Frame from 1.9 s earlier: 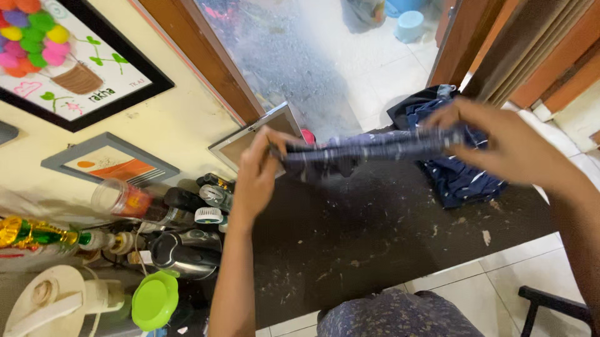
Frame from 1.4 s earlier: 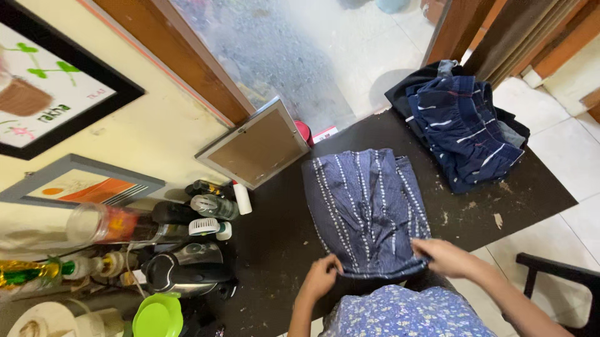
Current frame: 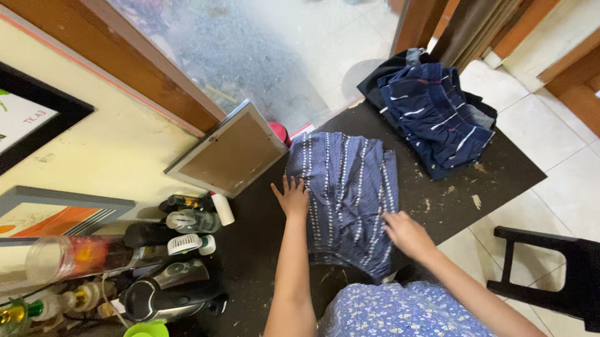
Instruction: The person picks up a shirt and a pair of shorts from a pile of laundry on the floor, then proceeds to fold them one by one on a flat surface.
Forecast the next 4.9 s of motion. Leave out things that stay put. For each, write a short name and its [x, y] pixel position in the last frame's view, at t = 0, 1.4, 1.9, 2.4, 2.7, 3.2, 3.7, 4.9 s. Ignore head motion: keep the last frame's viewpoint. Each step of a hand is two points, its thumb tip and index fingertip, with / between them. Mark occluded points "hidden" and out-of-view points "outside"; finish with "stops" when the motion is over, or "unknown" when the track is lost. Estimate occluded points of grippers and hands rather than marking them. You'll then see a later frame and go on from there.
blue shorts with white dotted stripes: [347, 201] [326, 186] [323, 197] [322, 189] [324, 199] [327, 212] [313, 263] [291, 207]
left hand: [307, 188]/[300, 179] [329, 263]/[319, 258] [289, 265]/[279, 264] [274, 261]/[274, 254] [281, 288]/[280, 282] [288, 279]/[293, 286] [286, 286]/[278, 275] [207, 250]/[221, 223]
right hand: [386, 227]/[386, 214] [395, 171]/[399, 168] [390, 192]/[398, 187] [387, 169]/[388, 166] [399, 202]/[397, 202] [400, 208]/[403, 199] [309, 256]/[282, 226] [366, 165]/[336, 160]

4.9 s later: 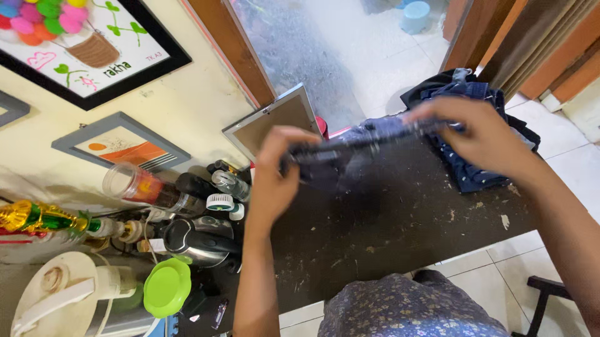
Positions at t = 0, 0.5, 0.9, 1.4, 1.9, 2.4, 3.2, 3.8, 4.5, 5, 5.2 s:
blue shorts with white dotted stripes: [361, 148] [374, 202] [378, 187] [390, 190] [395, 145] [386, 178] [386, 192] [384, 176] stops
left hand: [290, 167]/[310, 142] [359, 271]/[364, 252] [362, 224]/[352, 206] [336, 168]/[322, 158] [337, 111]/[333, 102] [352, 230]/[355, 216] [380, 219]/[381, 201] [373, 219]/[377, 197] [368, 213]/[376, 191] stops
right hand: [430, 130]/[404, 119] [442, 242]/[423, 239] [438, 196]/[426, 190] [478, 171]/[476, 155] [490, 101]/[474, 84] [464, 222]/[440, 214] [401, 216]/[399, 194] [401, 200]/[397, 178] [377, 140]/[376, 120] [339, 157]/[332, 138] [338, 157]/[333, 138]

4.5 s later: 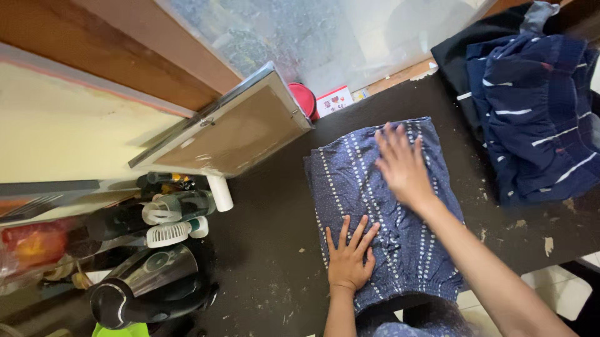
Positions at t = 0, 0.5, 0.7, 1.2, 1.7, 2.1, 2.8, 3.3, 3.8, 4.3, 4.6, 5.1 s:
left hand: [368, 250]/[377, 224] [370, 251]/[379, 226] [369, 251]/[377, 224] [367, 250]/[375, 223] [369, 250]/[376, 223] [372, 254]/[375, 232] [369, 252]/[378, 225] [369, 250]/[378, 224] [368, 249]/[376, 222] [408, 213]/[403, 189] [376, 177]/[367, 154] [331, 153]/[319, 132]
right hand: [376, 162]/[375, 133] [328, 183]/[317, 159] [327, 184]/[319, 159] [390, 194]/[387, 168] [378, 198]/[376, 168] [324, 199]/[311, 177] [405, 195]/[402, 168] [403, 199]/[406, 169] [407, 205]/[403, 179] [406, 200]/[405, 173] [407, 199]/[407, 171] [412, 200]/[408, 174]

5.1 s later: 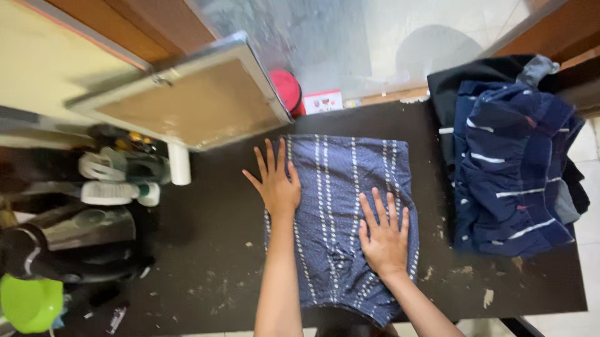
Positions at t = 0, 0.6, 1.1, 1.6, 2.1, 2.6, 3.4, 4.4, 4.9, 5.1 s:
blue shorts with white dotted stripes: [342, 225] [342, 225] [342, 225] [353, 252] [354, 257] [340, 286] [346, 328] [348, 295] [339, 253] [339, 253]
left hand: [290, 163]/[280, 139] [298, 214]/[276, 194] [298, 287]/[274, 268] [302, 272]/[292, 263] [286, 263]/[292, 260] [232, 283]/[238, 274] [248, 287]/[252, 289] [294, 331]/[280, 294] [308, 320]/[305, 307] [301, 293]/[285, 274]
right hand: [362, 224]/[362, 197] [372, 237]/[369, 210] [380, 252]/[377, 229] [414, 259]/[422, 244] [414, 257]/[412, 246] [447, 307]/[450, 292] [434, 288]/[435, 280] [385, 280]/[382, 247] [394, 280]/[397, 260] [390, 300]/[392, 281]

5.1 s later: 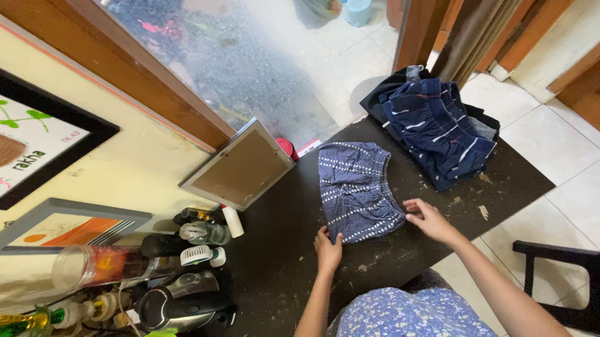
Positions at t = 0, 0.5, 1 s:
blue shorts with white dotted stripes: [357, 192] [363, 185] [373, 195]
left hand: [340, 233]/[324, 225] [366, 215]/[369, 215] [357, 222]/[372, 229]
right hand: [407, 216]/[405, 204] [400, 222]/[395, 242] [401, 212]/[397, 206]

